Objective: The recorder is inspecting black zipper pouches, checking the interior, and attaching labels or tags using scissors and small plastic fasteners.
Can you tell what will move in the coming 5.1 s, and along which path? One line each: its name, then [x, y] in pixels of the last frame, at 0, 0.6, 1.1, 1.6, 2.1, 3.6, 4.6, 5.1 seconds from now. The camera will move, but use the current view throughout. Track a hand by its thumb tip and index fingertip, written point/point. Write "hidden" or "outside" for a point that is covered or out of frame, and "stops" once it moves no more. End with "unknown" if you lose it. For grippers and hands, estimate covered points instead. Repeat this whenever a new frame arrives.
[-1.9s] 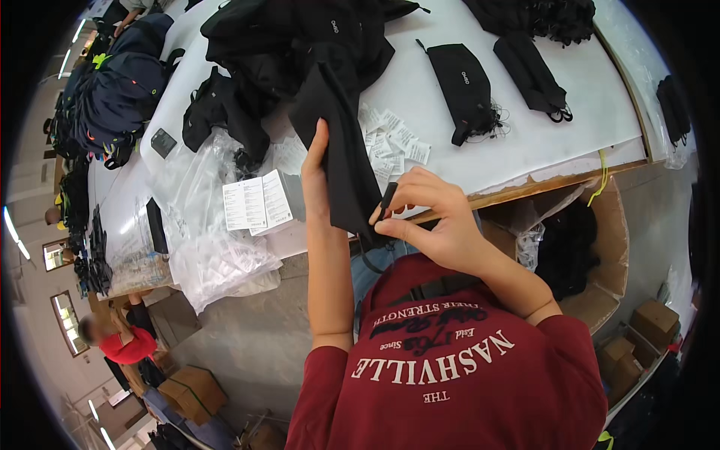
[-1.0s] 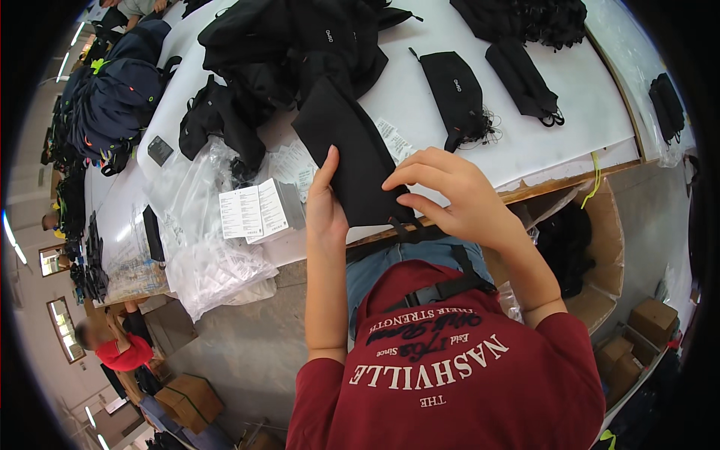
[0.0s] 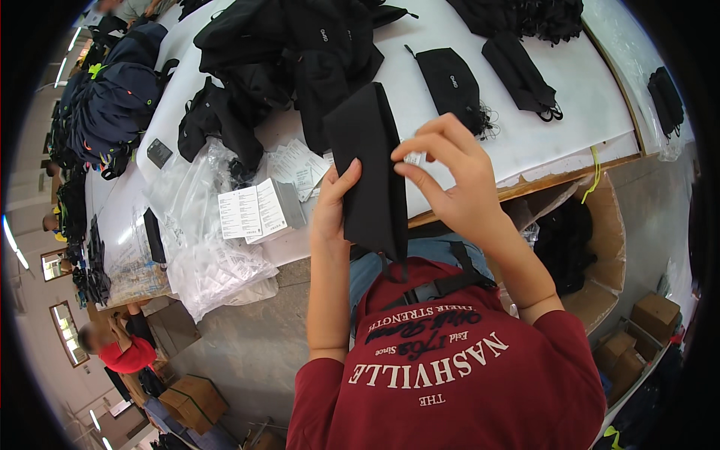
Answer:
black zipper pouch: [369, 171] [385, 121] [376, 125] [357, 129] [390, 132] [359, 174] [363, 177] [397, 202]
left hand: [351, 159]/[370, 149] [397, 185]/[373, 162] [374, 181]/[365, 170] [386, 185]/[373, 172] [398, 205]/[392, 199] [376, 203]/[368, 178] [336, 189]/[332, 168] [342, 204]/[337, 192]
right hand: [402, 179]/[410, 168] [402, 182]/[406, 178] [404, 171]/[409, 169] [395, 179]/[399, 172] [399, 171]/[406, 173] [401, 183]/[403, 170] [413, 214]/[386, 171] [444, 195]/[443, 173]

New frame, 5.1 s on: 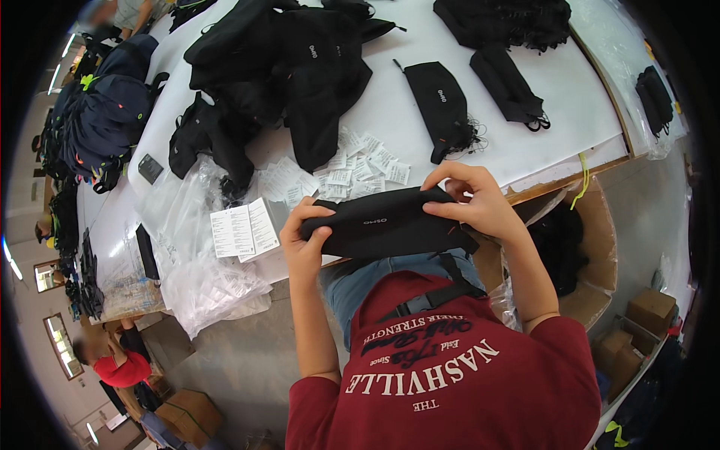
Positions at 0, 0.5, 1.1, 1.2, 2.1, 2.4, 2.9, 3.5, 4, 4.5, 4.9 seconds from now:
black zipper pouch: [386, 224] [544, 49] [522, 78] stops
folding black and white hang tag: [243, 231] [242, 233] [239, 234] [240, 234] [243, 250] [263, 249] [285, 246] [313, 236] [369, 235] [372, 240] [379, 253]
black string tag fastener: hidden hidden hidden hidden hidden hidden [459, 155] [460, 132] [398, 221] stops
left hand: [332, 224]/[327, 213] [201, 253]/[206, 242] [231, 243]/[207, 232] [231, 242]/[208, 232] [234, 249]/[222, 239] [251, 245]/[244, 234] [275, 240]/[268, 228] [346, 249]/[310, 216] [379, 233]/[370, 225] [379, 235]/[374, 226] [375, 246]/[377, 232]
right hand: [432, 213]/[430, 191] [558, 97]/[554, 73] [471, 144]/[469, 138] [451, 157]/[450, 152] [462, 125]/[471, 107] [460, 133]/[458, 126] [459, 164]/[462, 159] [459, 134]/[462, 133] [392, 227]/[397, 217] [395, 226]/[400, 218] [399, 226]/[402, 215]

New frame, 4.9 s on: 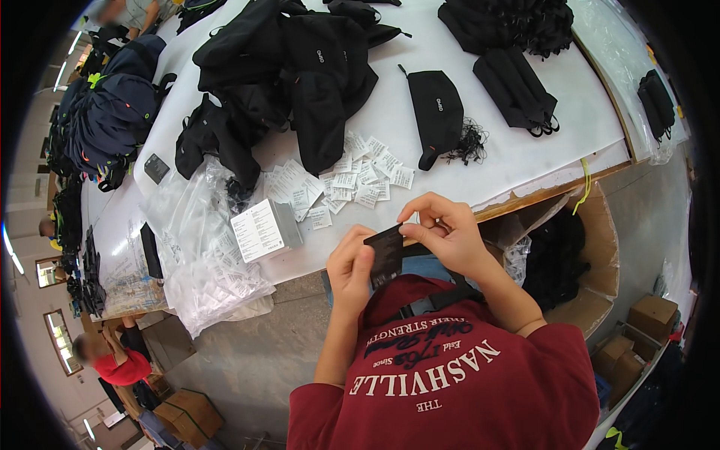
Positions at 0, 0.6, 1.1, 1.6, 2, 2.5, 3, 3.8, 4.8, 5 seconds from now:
black zipper pouch: [436, 112] [436, 112] [427, 148] [397, 170] [399, 166] [384, 176] [383, 180] [393, 179] [416, 199] [409, 208]
folding black and white hang tag: [385, 254] [425, 210] [414, 221] [402, 233] [391, 245] [392, 249] [413, 227] hidden hidden hidden
black string tag fastener: [402, 226] [408, 208] [413, 196] [373, 232] [378, 233] [390, 236] [396, 241] hidden hidden hidden
left hand: [381, 247]/[383, 233] [416, 175]/[409, 170] [408, 203]/[407, 196] [367, 234]/[364, 231] [361, 239]/[363, 236] [377, 242]/[383, 243] [390, 250]/[391, 252] [436, 275]/[431, 271] [409, 222]/[411, 199] [401, 226]/[406, 211]
right hand: [405, 227]/[408, 217] [429, 222]/[434, 226] [422, 199]/[422, 195] [388, 239]/[387, 234] [406, 229]/[409, 218] [403, 230]/[404, 219] [403, 236]/[395, 224] [395, 216]/[397, 190] [448, 217]/[442, 206] [443, 226]/[437, 216]

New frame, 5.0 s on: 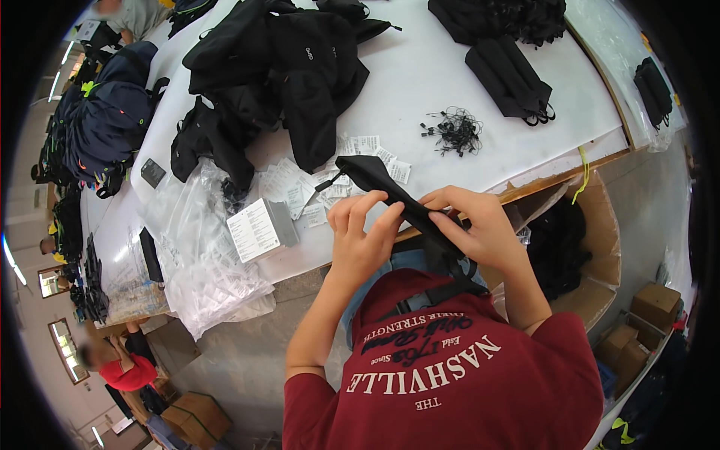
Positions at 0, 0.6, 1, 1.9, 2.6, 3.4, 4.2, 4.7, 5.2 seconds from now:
black zipper pouch: [398, 201] [390, 222] [397, 243] [354, 221] [399, 252] [392, 244] [381, 224] [335, 206] [363, 208]
folding black and white hang tag: hidden hidden hidden [471, 177] [440, 161] hidden hidden hidden hidden
black string tag fastener: hidden hidden hidden [412, 184] [446, 197] hidden hidden hidden hidden
left hand: [396, 220]/[399, 205] [384, 238]/[395, 221] [387, 258]/[390, 247] [349, 232]/[339, 227] [400, 275]/[388, 267] [398, 269]/[396, 255] [354, 203]/[349, 198] [340, 220]/[340, 197] [365, 221]/[361, 197]
right hand: [438, 219]/[432, 209] [430, 223]/[422, 215] [403, 213]/[394, 200] [469, 187]/[467, 183] [445, 153]/[439, 176] [406, 250]/[424, 238] [420, 245]/[425, 235] [380, 236]/[386, 223] [403, 190]/[396, 183]

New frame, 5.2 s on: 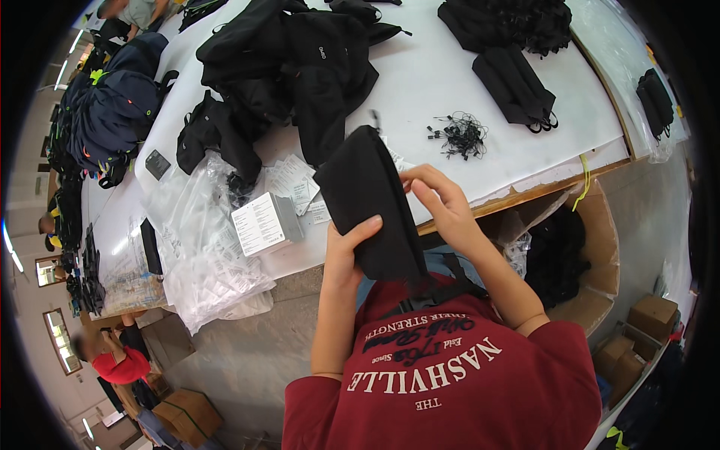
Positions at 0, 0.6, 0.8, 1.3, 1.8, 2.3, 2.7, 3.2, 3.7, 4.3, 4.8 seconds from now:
black zipper pouch: [370, 205] [369, 206] [341, 191] [342, 189] [325, 188] [308, 196] [306, 202] [316, 200] [320, 197] [325, 195] [351, 192]
left hand: [372, 218]/[368, 195] [369, 212]/[374, 193] [331, 189]/[350, 178] [336, 191]/[346, 173] [316, 192]/[323, 175] [296, 199]/[305, 185] [294, 200]/[313, 204] [306, 204]/[317, 189] [312, 195]/[326, 192] [318, 192]/[333, 194] [330, 206]/[342, 186]
right hand: [410, 189]/[403, 182] [404, 205]/[411, 198] [389, 258]/[391, 249] [395, 242]/[400, 231] [396, 260]/[404, 251] [387, 264]/[397, 260] [380, 276]/[389, 267] [383, 243]/[377, 235] [389, 254]/[388, 249] [389, 252]/[386, 246] [396, 235]/[371, 212]

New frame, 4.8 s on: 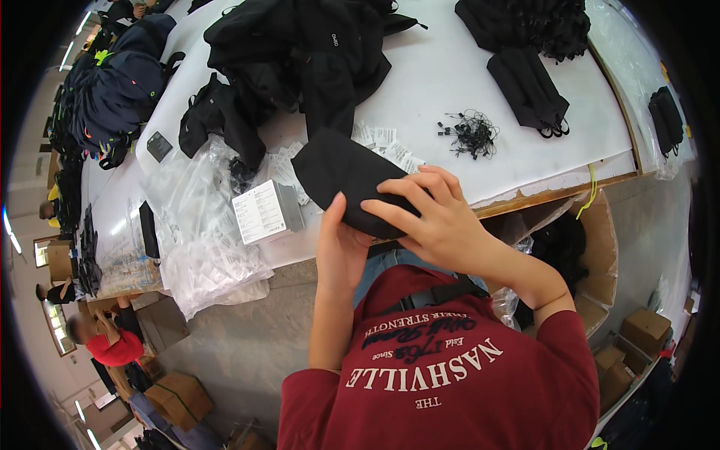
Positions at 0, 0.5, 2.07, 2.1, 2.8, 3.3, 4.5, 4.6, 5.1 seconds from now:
black zipper pouch: [357, 184] [406, 233] [564, 82] stops
folding black and white hang tag: [259, 213] [259, 213] [238, 214] [240, 215] [298, 236] [345, 215] [380, 244] [378, 245] [400, 190]
black string tag fastener: hidden hidden [452, 124] [450, 123] [483, 83] [444, 125] [385, 213] [384, 213] [411, 186]
left hand: [334, 198]/[346, 177] [354, 266]/[345, 231] [224, 218]/[215, 216] [225, 221]/[216, 218] [277, 222]/[282, 202] [358, 208]/[346, 194] [379, 216]/[384, 215] [378, 215]/[382, 215] [309, 59]/[293, 68]
right hand: [400, 232]/[376, 207] [458, 229]/[451, 216] [454, 113]/[454, 110] [455, 114]/[455, 112] [493, 47]/[489, 50] [441, 115]/[442, 120] [389, 219]/[397, 215] [391, 219]/[397, 215] [410, 190]/[413, 196]

